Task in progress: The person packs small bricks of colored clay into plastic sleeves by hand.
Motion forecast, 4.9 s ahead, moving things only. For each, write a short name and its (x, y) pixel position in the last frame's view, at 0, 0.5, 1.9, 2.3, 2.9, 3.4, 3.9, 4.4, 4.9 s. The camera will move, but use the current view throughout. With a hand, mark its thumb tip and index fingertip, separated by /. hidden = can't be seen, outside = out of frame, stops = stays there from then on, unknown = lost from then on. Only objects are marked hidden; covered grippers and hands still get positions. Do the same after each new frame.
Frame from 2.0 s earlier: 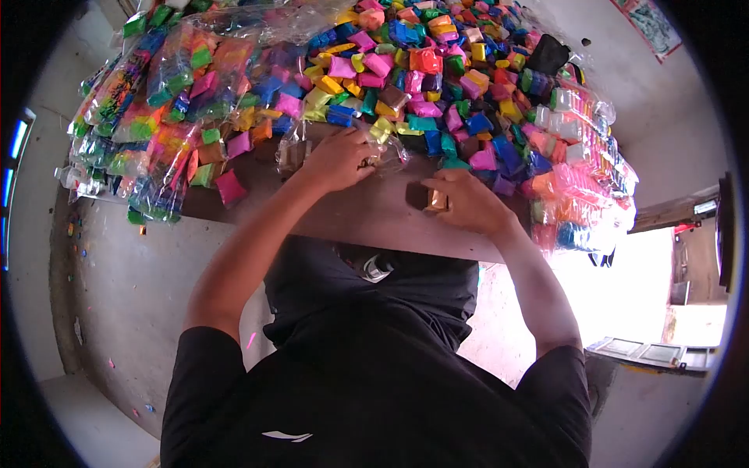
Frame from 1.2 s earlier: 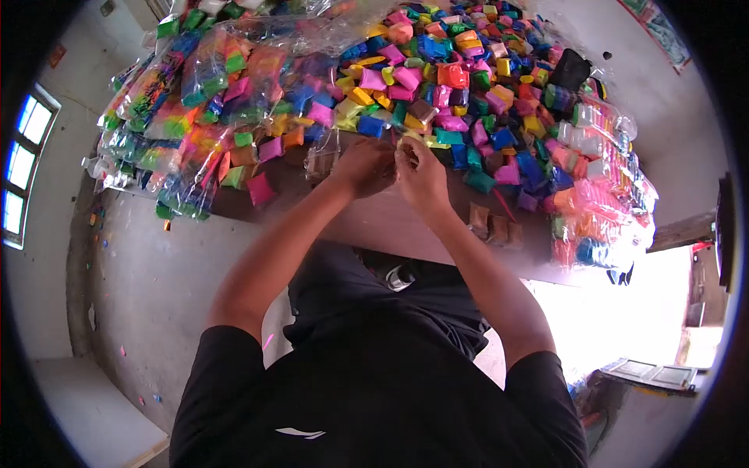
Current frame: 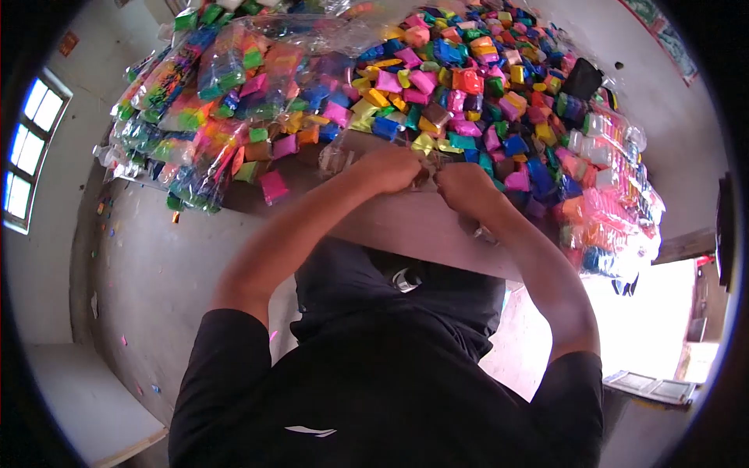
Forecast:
brown clay brick: (470, 225) (470, 225) (415, 134) (420, 141) hidden hidden hidden hidden hidden
pair of brown clay bricks: (488, 235) (488, 235) (488, 235) hidden hidden hidden (508, 237) (445, 189) (423, 144)
left hand: (405, 175)/(411, 166) (403, 171)/(408, 168) (417, 184)/(418, 166) (414, 184)/(414, 166) (410, 182)/(418, 154) (416, 185)/(423, 164) (421, 186)/(428, 173) (421, 186)/(433, 170) (413, 187)/(422, 172)
right hand: (447, 189)/(447, 188) (454, 183)/(455, 182) (393, 135)/(395, 117) (408, 144)/(417, 135) (424, 170)/(426, 161) (428, 167)/(429, 162) (505, 244)/(501, 225) (448, 196)/(437, 175) (418, 146)/(425, 142)

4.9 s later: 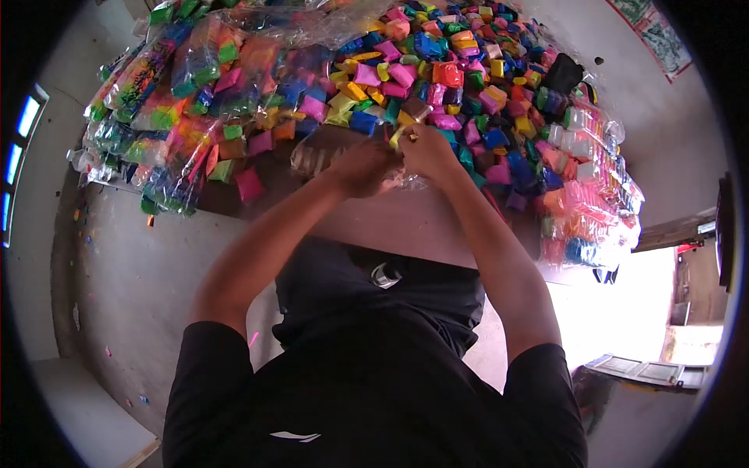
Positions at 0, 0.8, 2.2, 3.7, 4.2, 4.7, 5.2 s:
left hand: (393, 182)/(402, 167) (402, 175)/(401, 145) (386, 179)/(392, 170) (399, 180)/(405, 169) (398, 182)/(397, 169) (401, 179)/(413, 158) (395, 180)/(400, 164)
right hand: (398, 140)/(405, 136) (407, 166)/(416, 168) (418, 172)/(425, 180) (403, 148)/(415, 131) (412, 159)/(423, 165) (425, 164)/(432, 153) (425, 159)/(434, 154)

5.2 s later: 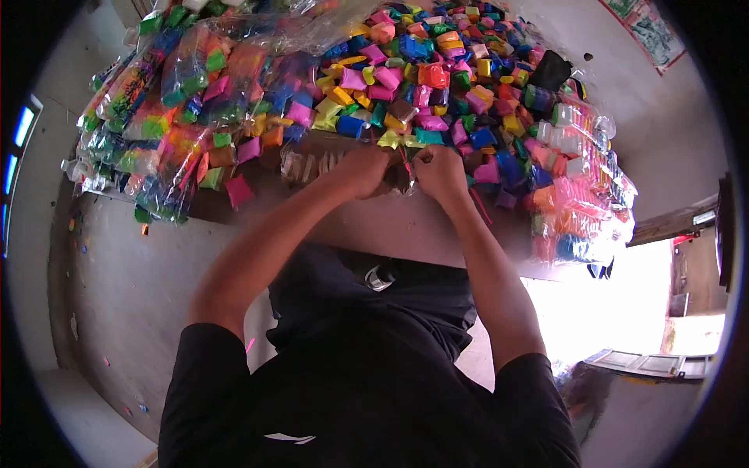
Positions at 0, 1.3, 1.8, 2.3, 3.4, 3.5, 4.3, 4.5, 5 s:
clear plastic sleeve of brown clay bricks: (348, 167) (367, 172) (370, 172) (370, 181) (414, 194) stops
left hand: (382, 183)/(387, 167) (390, 187)/(395, 166) (315, 154)/(305, 158) (304, 175)/(299, 172) (344, 176)/(343, 172) (344, 184)/(344, 180) (343, 175)/(350, 174) (342, 176)/(348, 176) (347, 178)/(343, 183)
right hand: (412, 161)/(421, 156) (427, 176)/(434, 177) (434, 182)/(438, 183) (435, 189)/(441, 185) (480, 209)/(484, 209) (479, 213)/(483, 212) (475, 207)/(472, 201) (472, 205)/(468, 200) (491, 198)/(472, 205)

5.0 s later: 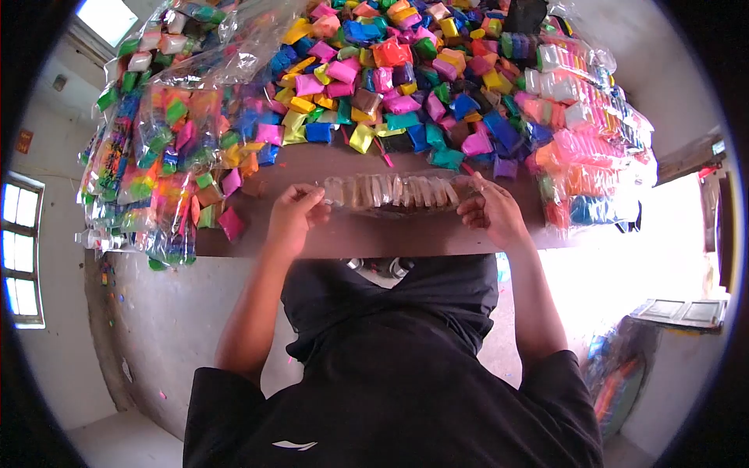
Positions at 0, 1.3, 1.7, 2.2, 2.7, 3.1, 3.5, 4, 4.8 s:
left hand: (319, 190)/(318, 196) (306, 202)/(308, 202) (306, 199)/(309, 199) (311, 200)/(316, 203) (311, 201)/(315, 203) (312, 204)/(316, 204) (313, 202)/(319, 204) (318, 196)/(317, 204) (324, 204)/(326, 208)
right hand: (480, 175)/(461, 185) (476, 192)/(470, 204) (468, 177)/(465, 193) (473, 182)/(470, 192) (467, 177)/(459, 187) (470, 196)/(461, 198) (469, 189)/(466, 190) (467, 189)/(465, 195) (462, 196)/(461, 199)

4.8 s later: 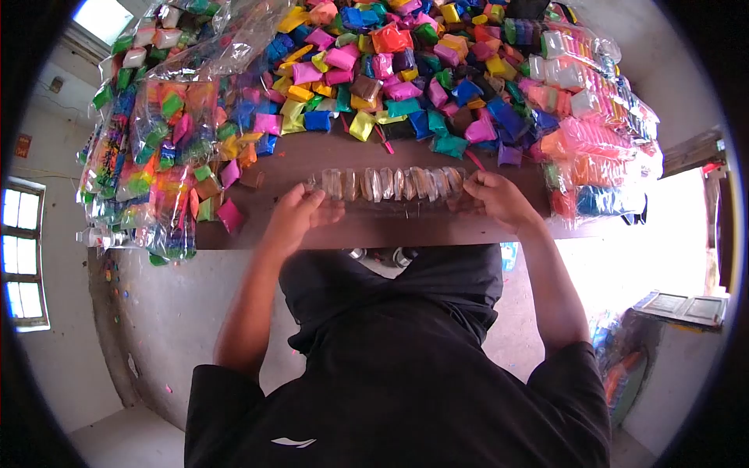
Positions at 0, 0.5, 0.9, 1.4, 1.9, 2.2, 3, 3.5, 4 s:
left hand: (323, 194)/(325, 198) (323, 200)/(312, 196) (325, 195)/(313, 186) (319, 182)/(312, 181) (327, 193)/(324, 197) (317, 191)/(318, 196) (367, 224)/(376, 213) (419, 203)/(413, 180) (380, 177)/(386, 179)
right hand: (466, 184)/(465, 188) (470, 181)/(473, 180) (463, 195)/(469, 181) (464, 182)/(472, 179) (467, 174)/(469, 168) (464, 174)/(466, 168) (468, 159)/(467, 152) (467, 158)/(464, 153) (470, 165)/(468, 154)

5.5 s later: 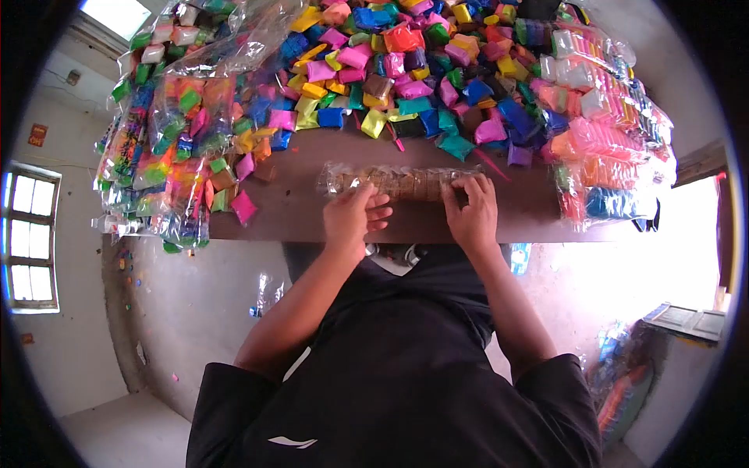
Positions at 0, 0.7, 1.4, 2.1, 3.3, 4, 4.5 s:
left hand: (370, 184)/(373, 190) (338, 181)/(336, 184) (328, 174)/(328, 155) (322, 174)/(324, 169) (411, 194)/(419, 153) (380, 183)/(388, 152) (375, 193)/(372, 151)
right hand: (449, 186)/(457, 187) (448, 185)/(455, 184) (474, 170)/(481, 160) (475, 175)/(472, 170) (474, 186)/(473, 167) (430, 171)/(431, 148) (419, 172)/(424, 147)

